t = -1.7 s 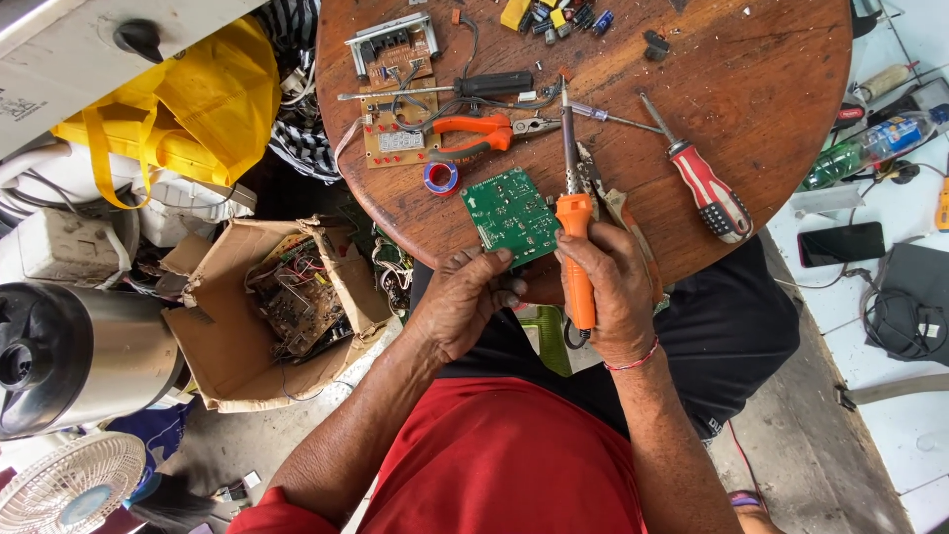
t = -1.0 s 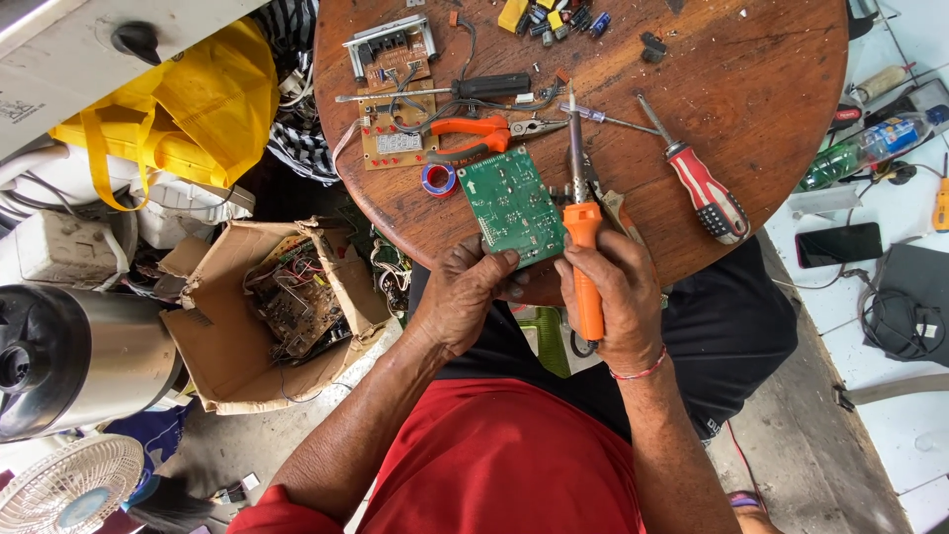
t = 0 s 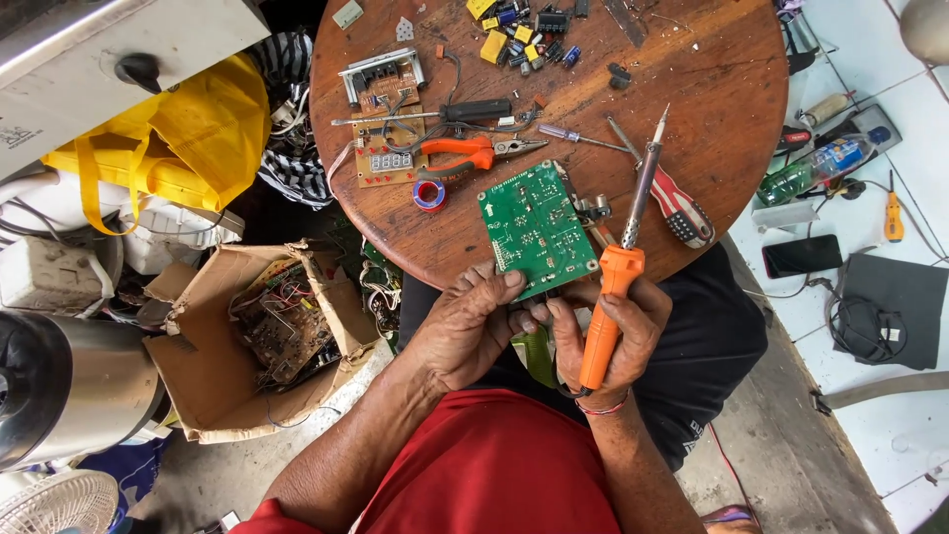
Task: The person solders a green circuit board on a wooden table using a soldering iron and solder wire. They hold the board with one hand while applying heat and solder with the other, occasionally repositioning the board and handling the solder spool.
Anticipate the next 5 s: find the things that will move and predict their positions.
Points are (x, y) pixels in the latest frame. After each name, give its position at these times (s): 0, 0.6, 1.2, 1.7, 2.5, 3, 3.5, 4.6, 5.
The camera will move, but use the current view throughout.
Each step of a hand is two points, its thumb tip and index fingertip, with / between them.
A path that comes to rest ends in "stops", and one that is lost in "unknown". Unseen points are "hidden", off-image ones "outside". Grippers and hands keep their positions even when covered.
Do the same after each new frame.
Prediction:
green circuit board: (537, 230) (545, 232) (490, 194) stops
orange-handled soldering iron: (623, 263) (633, 268) (584, 344) (558, 342) (567, 335) (570, 330) (570, 331) (555, 332) (551, 329)
left hand: (524, 272)/(529, 287) (536, 278)/(541, 286) (492, 245)/(500, 238) (492, 242)/(475, 252) (489, 244)/(475, 254) (490, 244)/(478, 255) (489, 245)/(473, 255) (495, 240)/(478, 253) (496, 239)/(483, 256)
right hand: (557, 298)/(607, 294) (565, 296)/(616, 302) (585, 401)/(605, 370) (561, 389)/(578, 361) (582, 379)/(594, 349) (587, 371)/(591, 343) (590, 376)/(592, 343) (552, 375)/(567, 350) (548, 370)/(564, 344)

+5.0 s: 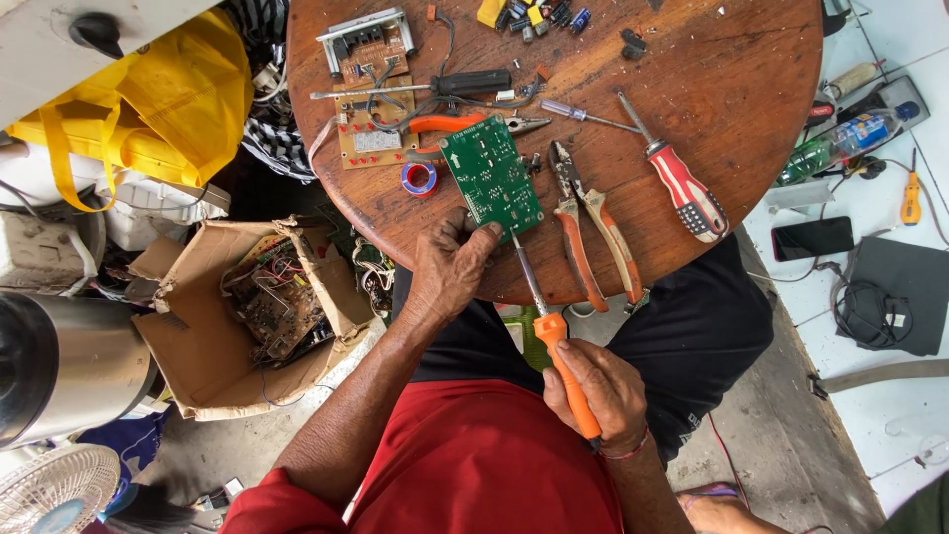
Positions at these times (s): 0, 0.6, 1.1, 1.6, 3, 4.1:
orange-handled soldering iron: (550, 328) (554, 328) (552, 328) (556, 327) (561, 327) (585, 318)
right hand: (546, 370)/(563, 345) (551, 371)/(568, 347) (549, 371)/(567, 346) (555, 372)/(573, 346) (565, 372)/(579, 345) (615, 356)/(609, 328)

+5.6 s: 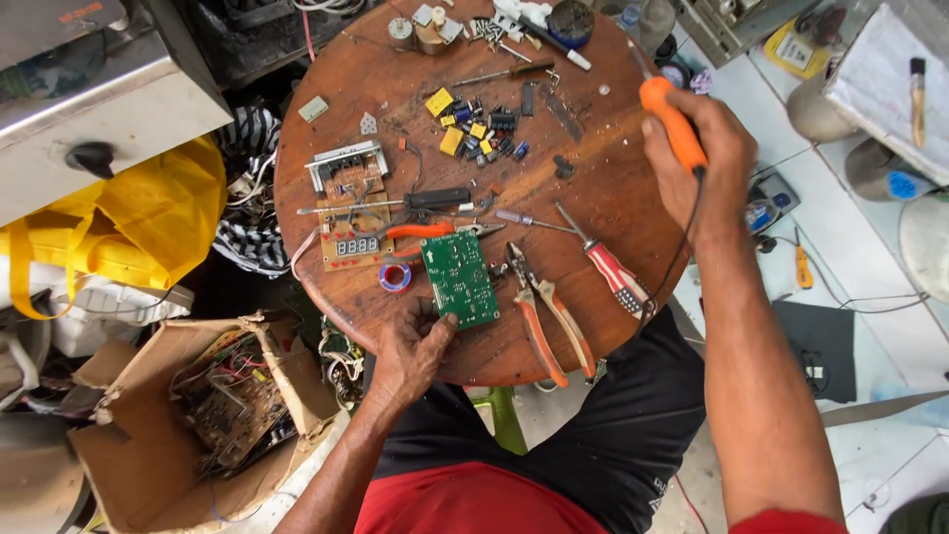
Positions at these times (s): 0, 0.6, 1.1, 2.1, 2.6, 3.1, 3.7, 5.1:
orange-handled soldering iron: (657, 95) (585, 35) (667, 71) (530, 396) (528, 398) stops
right hand: (647, 122)/(666, 97) (585, 47)/(593, 36) (689, 90)/(694, 77) (537, 430)/(547, 409) (532, 434)/(544, 410) stops

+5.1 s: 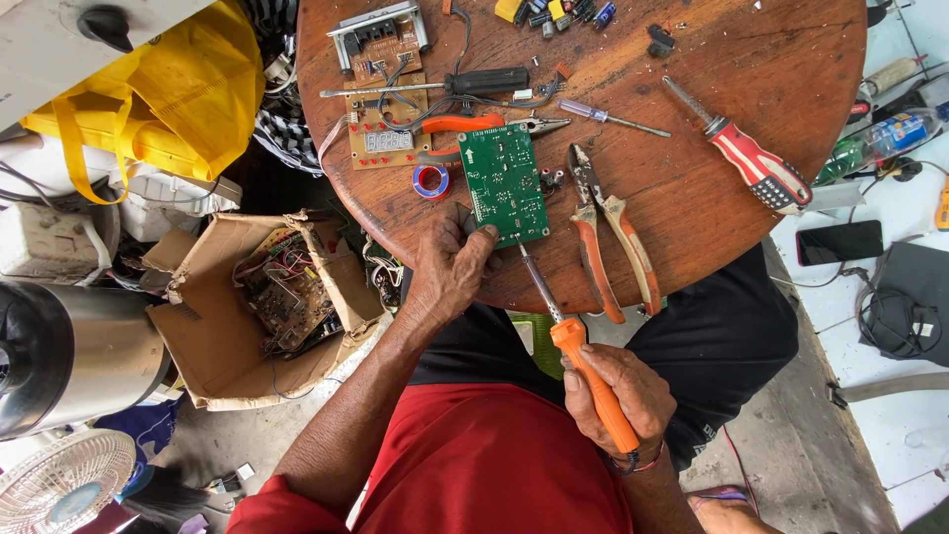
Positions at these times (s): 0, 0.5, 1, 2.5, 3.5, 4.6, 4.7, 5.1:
orange-handled soldering iron: (568, 335) (562, 337) (555, 338) (580, 341) (569, 348) (557, 345) (554, 345) (550, 351)
left hand: (490, 230)/(480, 240) (490, 230)/(478, 241) (491, 230)/(477, 241) (511, 245)/(482, 233) (510, 253)/(474, 219) (506, 256)/(481, 225) stops
right hand: (569, 374)/(587, 352) (561, 374)/(577, 354) (550, 373)/(567, 355) (580, 379)/(603, 359) (568, 389)/(590, 366) (554, 382)/(574, 363) (552, 381)/(570, 361) (543, 385)/(560, 369)

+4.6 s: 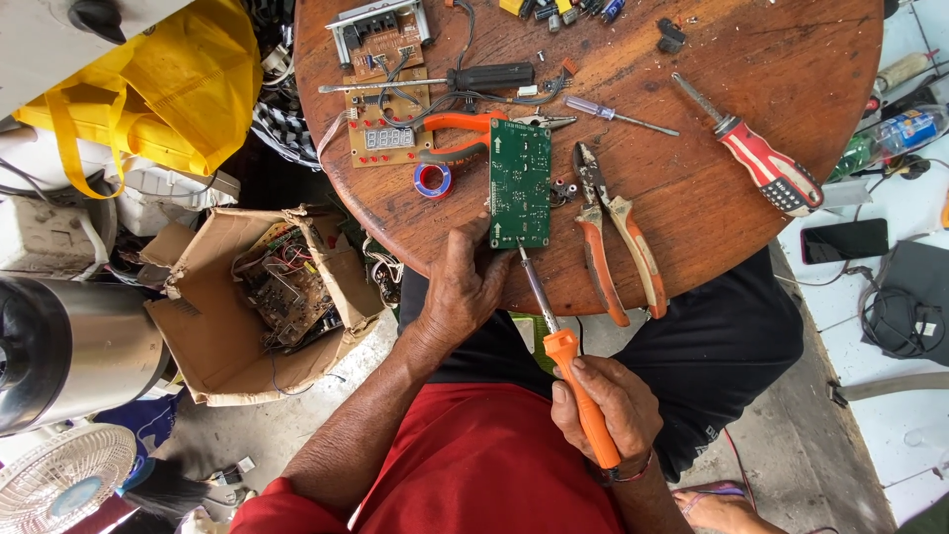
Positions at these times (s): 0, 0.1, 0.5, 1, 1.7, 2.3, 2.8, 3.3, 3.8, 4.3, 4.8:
orange-handled soldering iron: (560, 347) (558, 348) (554, 354) (559, 356) (567, 354) (585, 334) (592, 323) (598, 337) (563, 346) (550, 352) (590, 359)
left hand: (509, 256)/(484, 224) (509, 254)/(486, 224) (511, 259)/(485, 229) (508, 261)/(489, 243) (510, 260)/(490, 241) (505, 262)/(479, 233) (501, 259)/(481, 229) (507, 254)/(485, 223) (508, 254)/(481, 221) (507, 254)/(479, 223) (513, 248)/(490, 206)
right hand: (557, 385)/(578, 366) (555, 385)/(574, 364) (546, 388)/(564, 372) (552, 394)/(572, 374) (569, 392)/(584, 370) (607, 371)/(610, 348) (623, 352)/(620, 332) (627, 375)/(624, 345) (563, 384)/(576, 362) (545, 384)/(561, 369) (584, 400)/(607, 381)

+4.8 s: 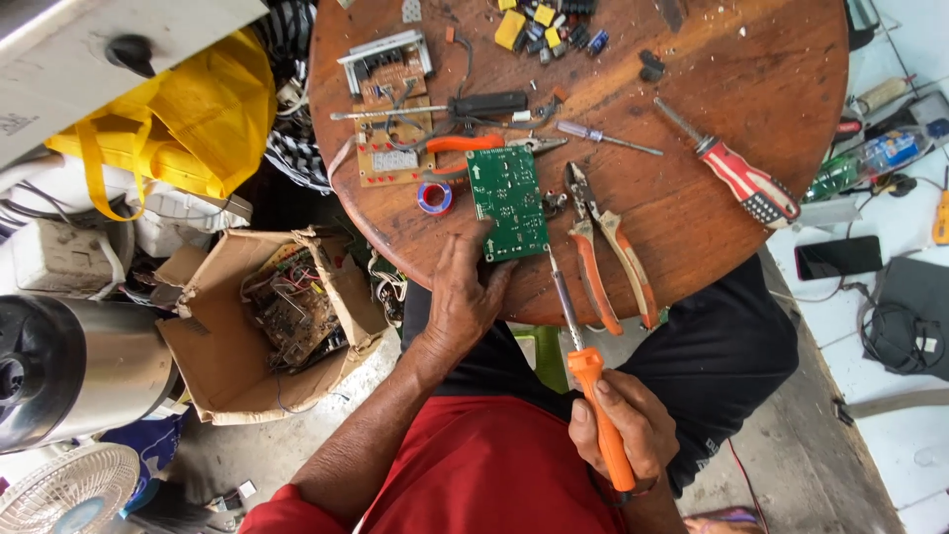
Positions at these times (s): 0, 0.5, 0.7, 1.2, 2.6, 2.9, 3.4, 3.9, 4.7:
orange-handled soldering iron: (584, 365) (626, 372) (639, 372) (629, 378) (610, 348) (579, 305) (609, 325) (600, 348) (562, 351)
red and blue solder spool: (434, 196) (434, 196) (434, 196) (428, 203) (444, 292) (490, 350) (499, 360) (440, 285) (451, 274)
left hand: (510, 261)/(487, 221) (446, 255)/(444, 231) (396, 189)/(396, 174) (435, 218)/(425, 203) (467, 285)/(469, 286) (524, 348)/(523, 349) (532, 365)/(534, 349) (465, 273)/(462, 277) (478, 261)/(474, 262)
right hand: (579, 405)/(601, 386) (621, 413)/(642, 393) (637, 411)/(658, 393) (626, 416)/(645, 400) (595, 392)/(611, 379) (543, 360)/(577, 338) (576, 364)/(600, 365) (587, 406)/(600, 374) (562, 392)/(580, 364)

